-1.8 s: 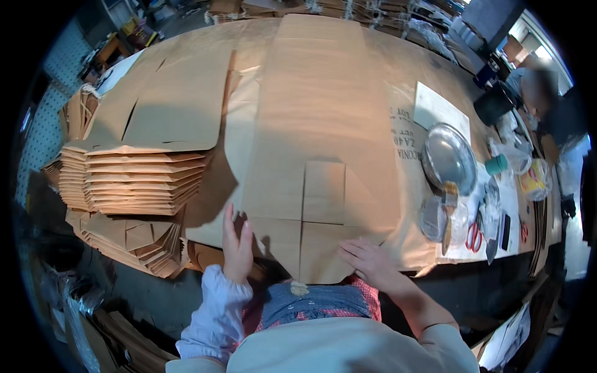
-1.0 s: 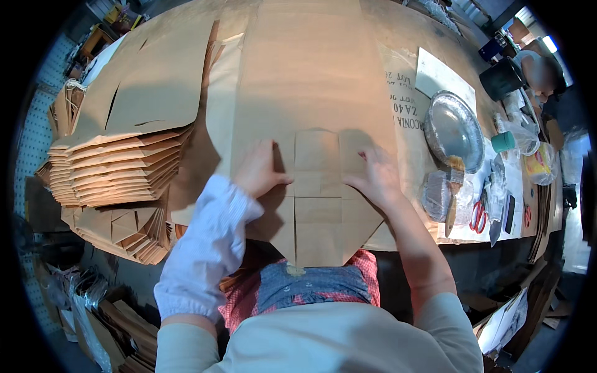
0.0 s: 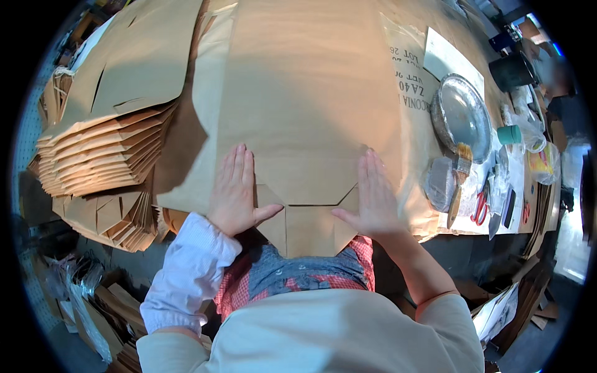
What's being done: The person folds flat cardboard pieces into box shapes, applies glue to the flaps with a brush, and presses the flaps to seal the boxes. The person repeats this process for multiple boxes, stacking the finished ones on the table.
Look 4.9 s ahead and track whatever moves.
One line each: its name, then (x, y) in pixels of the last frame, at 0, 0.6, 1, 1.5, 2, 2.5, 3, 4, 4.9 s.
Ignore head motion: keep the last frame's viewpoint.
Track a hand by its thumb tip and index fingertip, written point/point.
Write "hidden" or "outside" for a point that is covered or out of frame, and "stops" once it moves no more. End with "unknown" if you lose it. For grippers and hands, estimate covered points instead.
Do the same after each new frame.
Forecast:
brown kraft paper sack: (310, 112) (319, 103) (312, 97) (313, 97) (313, 103) (310, 109) (309, 109) (317, 91) (324, 83)
wooden-handled glue brush: (459, 182) (459, 182) (459, 182) (459, 182) (459, 182) (459, 182) (459, 182) (459, 182) (488, 156)
left hand: (268, 200)/(252, 151) (283, 152)/(273, 135) (274, 125)/(274, 116) (299, 118)/(290, 115) (298, 196)/(299, 189) (258, 190)/(265, 173) (255, 196)/(262, 172) (277, 178)/(266, 169) (261, 221)/(256, 155)
right hand: (342, 203)/(363, 155) (358, 159)/(360, 148) (272, 175)/(282, 175) (331, 200)/(330, 193) (354, 187)/(352, 174) (374, 194)/(361, 170) (375, 198)/(367, 165) (424, 189)/(423, 175) (481, 158)/(480, 148)

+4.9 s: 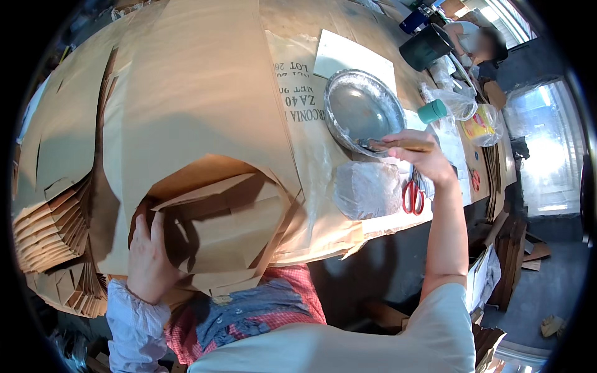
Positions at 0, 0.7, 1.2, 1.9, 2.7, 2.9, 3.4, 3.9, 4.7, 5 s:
brown kraft paper sack: (205, 126) (178, 150) (183, 152) (184, 154) (188, 157) (192, 158) (187, 158) (194, 154) (188, 150) (191, 157)
wooden-handled glue brush: (396, 145) (172, 214) (246, 225) (229, 197) (231, 203) (216, 215) (202, 226) (164, 240) (219, 161) (221, 162)
left hand: (181, 271)/(157, 214) (195, 258)/(166, 188) (194, 257)/(175, 200) (177, 233)/(171, 227) (181, 224)/(176, 221) (184, 222)/(179, 220) (184, 227)/(181, 222) (182, 207)/(171, 206) (202, 222)/(201, 221) (177, 211)/(160, 184)
right hand: (391, 150)/(389, 139) (186, 203)/(187, 205) (262, 209)/(264, 210) (257, 183)/(253, 176) (259, 181)/(257, 183) (241, 199)/(241, 199) (230, 204)/(231, 202) (194, 217)/(196, 219) (268, 154)/(242, 155) (264, 153)/(240, 150)

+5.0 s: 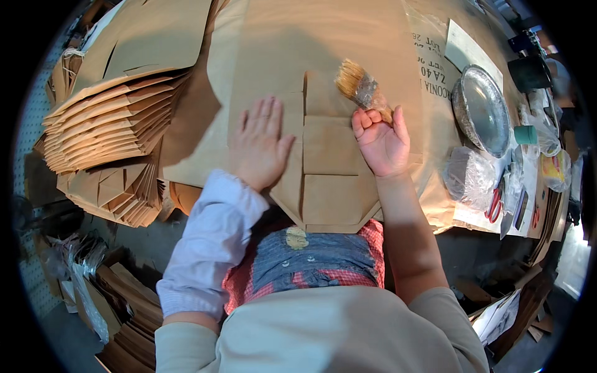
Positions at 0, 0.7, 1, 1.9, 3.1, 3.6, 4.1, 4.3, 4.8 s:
brown kraft paper sack: (322, 84) (326, 88) (327, 93) (327, 100) (318, 60) (340, 62) (322, 68) (328, 80) (327, 90)
wooden-handled glue brush: (371, 98) (401, 208) (370, 230) (385, 216) (315, 89) (486, 162) (479, 169) stops
left hand: (287, 133)/(275, 100) (296, 154)/(294, 115) (298, 151)/(295, 113) (289, 134)/(300, 116) (294, 146)/(286, 129) (283, 140)/(282, 126) (262, 118)/(265, 110) (265, 132)/(263, 129) (266, 178)/(289, 164)
right hand: (400, 108)/(379, 96) (389, 212)/(388, 196) (371, 246)/(363, 239) (385, 219)/(384, 216) (307, 85)/(312, 87) (481, 171)/(485, 151) (384, 122)/(387, 124) (389, 145)/(388, 138) (395, 184)/(384, 164)

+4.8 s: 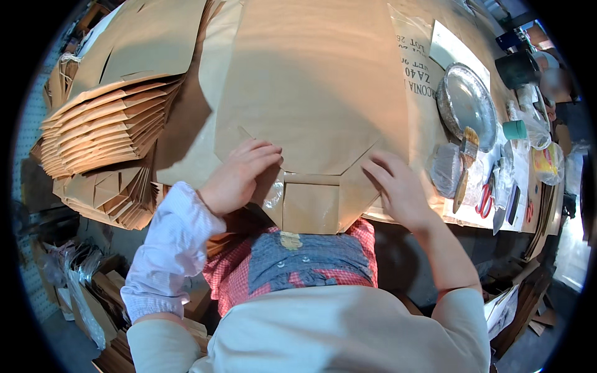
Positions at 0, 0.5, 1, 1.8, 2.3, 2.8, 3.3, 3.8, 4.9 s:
brown kraft paper sack: (312, 93) (314, 88) (312, 93) (310, 65) (129, 35) (145, 47) (145, 40) stops
brown kraft paper sack: hidden (319, 207) (319, 207) (319, 207) (306, 49) (312, 77) (316, 86) (314, 90) (314, 83)
left hand: (255, 179)/(277, 166) (264, 175)/(261, 168) (285, 132)/(267, 131) (333, 169)/(330, 156) (96, 87)/(108, 72) (91, 113)/(108, 95) (274, 124)/(268, 108) (259, 141)/(249, 114) (263, 126)/(276, 113)
right hand: (381, 182)/(370, 163) (368, 182)/(372, 179) (348, 138)/(367, 149) (385, 157)/(394, 129) (338, 172)/(335, 156) (336, 170)/(334, 154) (364, 126)/(370, 113) (364, 152)/(357, 127) (313, 143)/(316, 136)

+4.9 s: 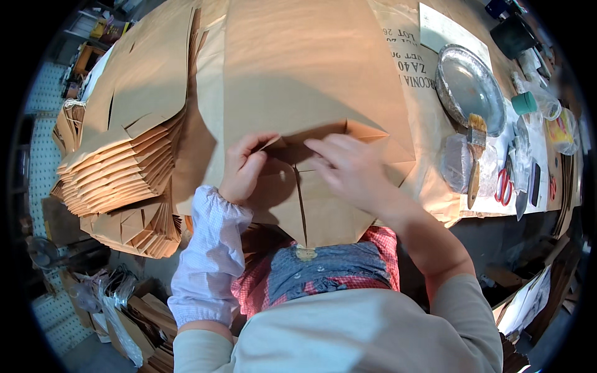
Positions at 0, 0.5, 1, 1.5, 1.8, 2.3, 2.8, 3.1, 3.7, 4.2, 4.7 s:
brown kraft paper sack: (310, 98) (308, 94) (312, 94) (317, 92) (309, 90) (315, 80) (315, 69) (310, 72) (308, 89) stops
wooden-handled glue brush: (476, 157) (476, 157) (476, 157) (476, 157) (476, 157) (476, 157) (494, 113) (501, 123) (428, 161) (384, 153) (356, 176)
left hand: (265, 151)/(276, 136) (293, 115)/(290, 111) (322, 160)/(319, 157) (263, 181)/(265, 172) (273, 185)/(290, 171) (290, 181)/(283, 167) (279, 216)/(274, 169) (269, 227)/(258, 154) (288, 217)/(270, 129) (296, 209)/(285, 134) (284, 212)/(270, 180)
right hand: (314, 161)/(315, 153) (320, 116)/(319, 102) (369, 179)/(363, 162) (386, 158)/(369, 131) (379, 206)/(381, 195) (427, 171)/(420, 153) (488, 110)/(487, 107) (496, 123)/(495, 117) (452, 139)/(436, 141) (365, 155)/(364, 154) (363, 183)/(353, 166)

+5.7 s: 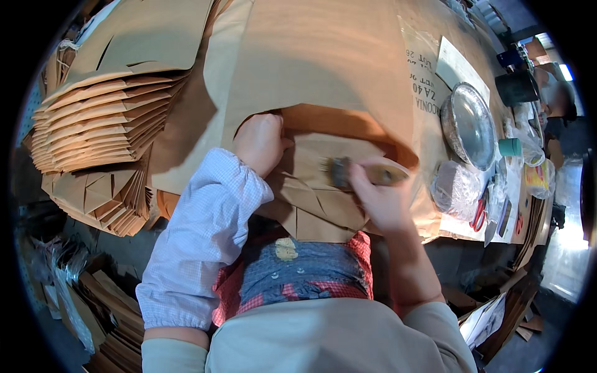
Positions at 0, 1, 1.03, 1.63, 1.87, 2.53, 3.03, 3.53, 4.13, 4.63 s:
wooden-handled glue brush: (364, 173) (360, 112) stops
left hand: (286, 144)/(276, 138) (281, 149)/(274, 114) (282, 148)/(273, 112) (262, 218)/(266, 208) (261, 230)/(269, 217) (273, 232)/(280, 224) (268, 245)/(275, 238) (262, 143)/(247, 111) (242, 130)/(232, 123) (279, 175)/(270, 134)
right hand: (355, 169)/(355, 170) (388, 121)/(370, 110) (388, 120)/(370, 109) (386, 119)/(367, 109) (388, 118)/(367, 115) (386, 119)/(369, 109) stops

